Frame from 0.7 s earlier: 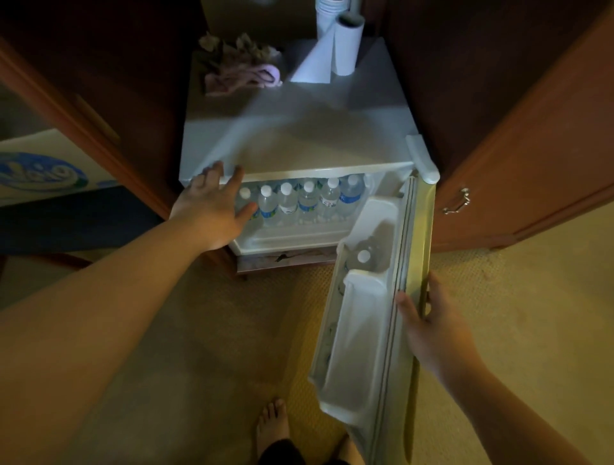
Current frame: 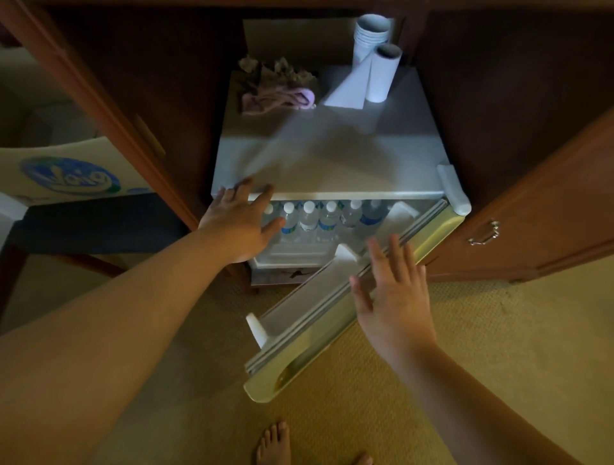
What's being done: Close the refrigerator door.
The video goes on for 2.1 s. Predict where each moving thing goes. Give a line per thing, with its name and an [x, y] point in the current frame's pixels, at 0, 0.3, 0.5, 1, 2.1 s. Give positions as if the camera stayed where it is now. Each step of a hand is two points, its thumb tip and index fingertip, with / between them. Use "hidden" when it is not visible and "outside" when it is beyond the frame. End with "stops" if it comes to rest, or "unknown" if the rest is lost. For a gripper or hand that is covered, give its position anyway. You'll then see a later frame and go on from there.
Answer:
white mini fridge door with yellowish trim: [347, 300] [337, 281] [332, 263] [328, 235] [330, 232]
right hand: [353, 274]/[377, 232] [325, 261]/[332, 228] [319, 244]/[328, 212] [310, 207]/[324, 181] [310, 203]/[324, 173]

